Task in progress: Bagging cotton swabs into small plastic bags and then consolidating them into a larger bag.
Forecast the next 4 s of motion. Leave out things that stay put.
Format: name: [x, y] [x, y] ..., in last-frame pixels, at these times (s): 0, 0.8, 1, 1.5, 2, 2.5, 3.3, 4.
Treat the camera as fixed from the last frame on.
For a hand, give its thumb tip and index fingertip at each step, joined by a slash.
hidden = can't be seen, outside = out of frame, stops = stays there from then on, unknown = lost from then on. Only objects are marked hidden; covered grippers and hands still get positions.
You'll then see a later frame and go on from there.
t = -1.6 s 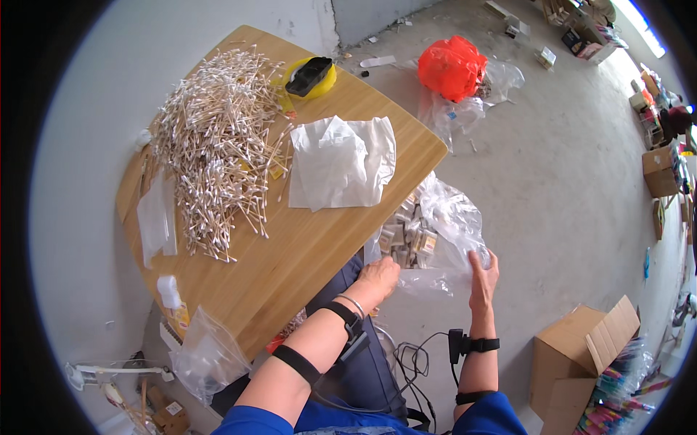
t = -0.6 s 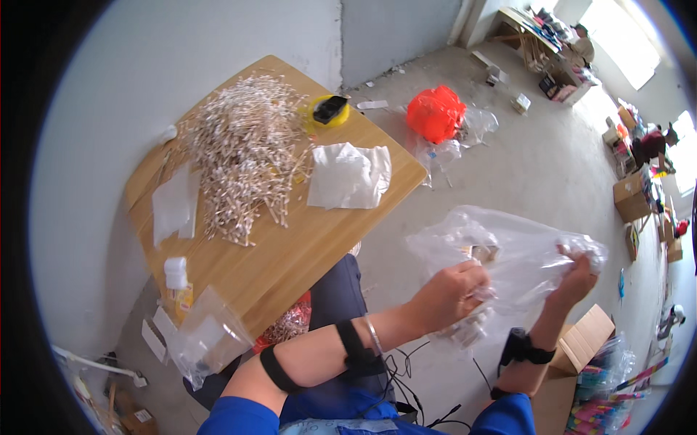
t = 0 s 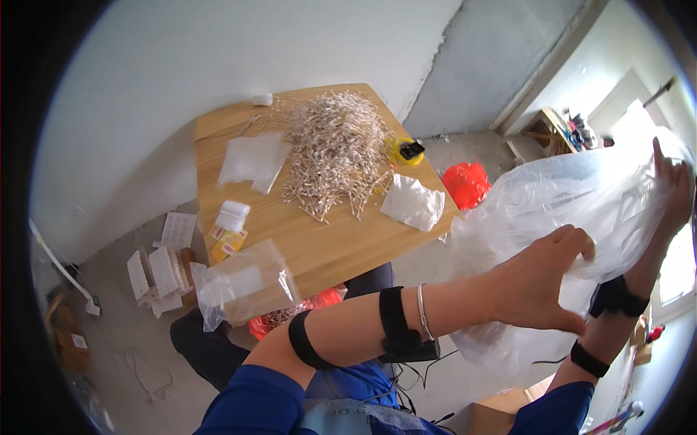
large clear plastic bag: [539, 223] [414, 166] [367, 157] [297, 153] [323, 155] [326, 126] [316, 89] [327, 93]
heap of cotton swab packets: [451, 283] [377, 239] [358, 217] [341, 206] [324, 195] [307, 185] [295, 196] [291, 212]
left hand: [575, 316]/[584, 257] [414, 165]/[393, 130] [345, 174]/[307, 125] [309, 225]/[305, 208] [309, 182]/[304, 177] [258, 57]/[243, 78] outside/[214, 8] outside
right hand: [676, 169]/[670, 177] [525, 2]/outside outside [347, 67]/[350, 43] [430, 192]/[431, 195] [448, 124]/[444, 130] [474, 31]/[468, 35] [475, 11]/[473, 14]

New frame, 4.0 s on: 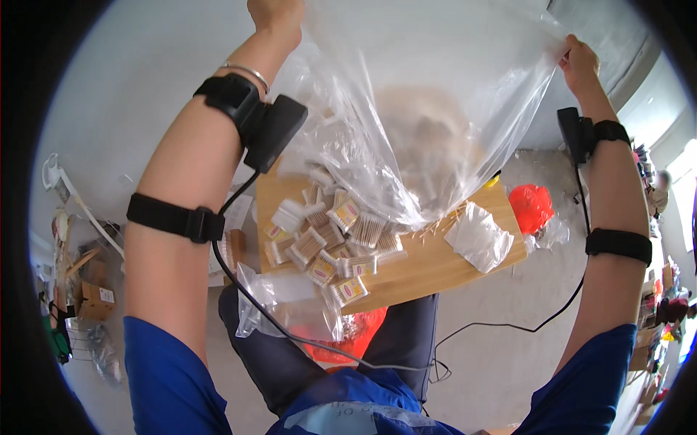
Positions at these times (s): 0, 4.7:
large clear plastic bag: [408, 103] [183, 96]
heap of cotton swab packets: [354, 223] [370, 212]

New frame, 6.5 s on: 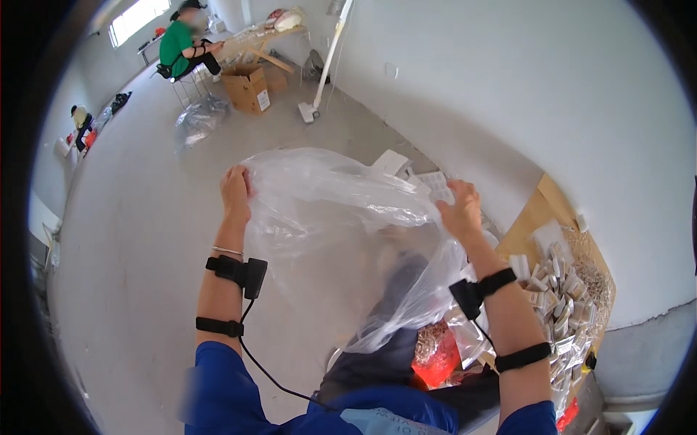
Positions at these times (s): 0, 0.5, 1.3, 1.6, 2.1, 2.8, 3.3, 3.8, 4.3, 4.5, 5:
large clear plastic bag: [348, 234] [321, 247] [343, 210] [346, 208] [347, 205] [356, 211] [345, 219] [333, 215] [346, 223] [342, 225] [336, 233]
left hand: [242, 165]/[246, 171] [208, 188]/[211, 193] [310, 187]/[270, 188] [330, 245]/[312, 268] [340, 229]/[339, 237] [308, 255]/[311, 265] [296, 232]/[291, 234] [309, 243]/[287, 238] [359, 270]/[361, 269] [360, 280]/[362, 277] [370, 275]/[370, 250]
right hand: [436, 204]/[446, 186] [426, 260]/[429, 250] [416, 242]/[424, 237] [405, 245]/[411, 236] [386, 240]/[382, 224] [421, 227]/[419, 226] [423, 223]/[422, 224] [419, 214]/[416, 212] [424, 227]/[426, 224] [385, 252]/[382, 245] [369, 247]/[374, 236]

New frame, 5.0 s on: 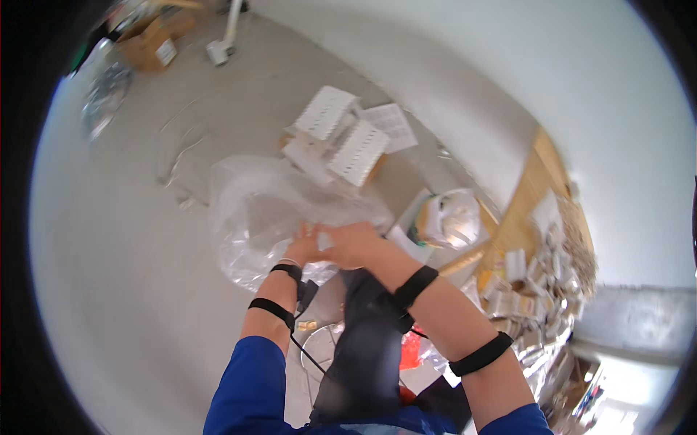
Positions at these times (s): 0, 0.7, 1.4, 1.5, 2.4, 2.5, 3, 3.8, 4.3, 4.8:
large clear plastic bag: [283, 212] [296, 237] stops
clear zip bag: [457, 315] [455, 325] [435, 307] [435, 310] [458, 337] [463, 335] [484, 341] [487, 339] [487, 338] [488, 354]
left hand: [334, 256]/[328, 222] [435, 325]/[446, 284] [428, 306]/[420, 300] [426, 307]/[418, 304] [427, 345]/[416, 345] [425, 345]/[415, 346] [473, 359]/[470, 347] [501, 380]/[493, 374] [501, 378]/[491, 377] [491, 376]/[499, 372]
right hand: [331, 255]/[334, 231] [453, 381]/[467, 369] [463, 347]/[461, 342] [469, 341]/[466, 339] [508, 369]/[503, 363] [511, 378]/[506, 372] [502, 394]/[501, 393] [485, 393]/[489, 388] [491, 389]/[488, 388] [523, 389]/[528, 387]

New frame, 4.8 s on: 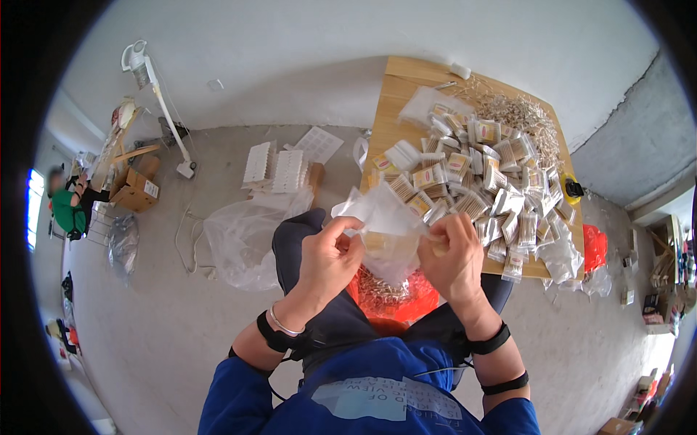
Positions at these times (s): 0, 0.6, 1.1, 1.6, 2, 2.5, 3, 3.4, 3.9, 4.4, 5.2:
clear zip bag: [387, 234] [382, 236] [373, 231] [388, 235] [390, 238] [404, 239] [401, 243] [378, 244] [360, 263] [361, 257] [381, 270]
small packet of cotton swabs: hidden hidden [480, 239] [472, 237] [472, 235] [476, 230] [414, 235] [370, 244] [358, 247] [344, 251] [332, 252]
left hand: [355, 237]/[358, 228] [367, 255]/[364, 252] [342, 223]/[340, 219] [362, 225]/[361, 218] [368, 229]/[367, 223] [390, 234]/[387, 225] [383, 233]/[387, 229] [396, 247]/[396, 232] [404, 256]/[406, 233] [301, 239]/[287, 214] [354, 253]/[367, 238]
right hand: [430, 240]/[437, 235] [392, 257]/[391, 251] [465, 229]/[457, 217] [447, 252]/[465, 228] [457, 245]/[465, 234] [480, 241]/[476, 223] [421, 246]/[420, 227] [403, 260]/[403, 247] [369, 255]/[364, 246] [364, 258]/[347, 243] [356, 268]/[336, 261]

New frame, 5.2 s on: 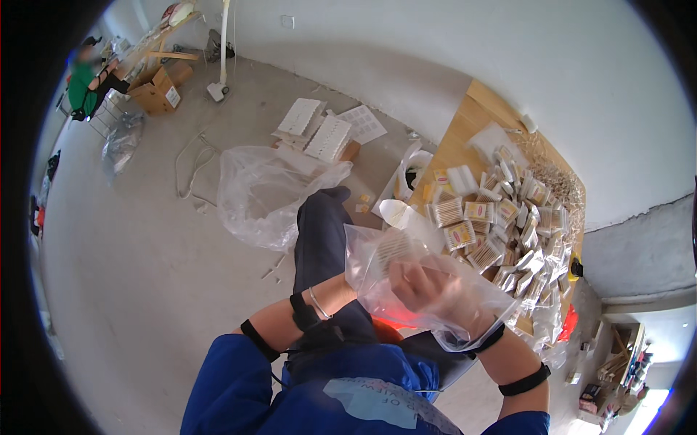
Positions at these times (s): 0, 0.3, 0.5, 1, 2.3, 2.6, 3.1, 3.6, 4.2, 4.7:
clear zip bag: [419, 283] [421, 285] [423, 289] [434, 285] [448, 285] [451, 286] [449, 280] [446, 281] [435, 276] [454, 258]
small packet of cotton swabs: [394, 252] [384, 252] [390, 252] [399, 247] [414, 246] [415, 246] [405, 235] [402, 232] [412, 229] hidden
left hand: [388, 253]/[405, 243] [404, 268]/[417, 250] [404, 276]/[417, 255] [411, 260]/[418, 238] [392, 213]/[426, 240] [394, 218]/[430, 240] [414, 242]/[416, 231] [414, 235]/[412, 225] [426, 233]/[409, 213] [443, 260]/[440, 238]
right hand: [409, 276]/[400, 265] [403, 287]/[391, 268] [402, 289]/[390, 268] [418, 271]/[407, 258] [433, 266]/[437, 255] [436, 264]/[438, 249] [444, 296]/[444, 281] [478, 296]/[487, 286] [466, 267]/[458, 273] [482, 248]/[476, 249]

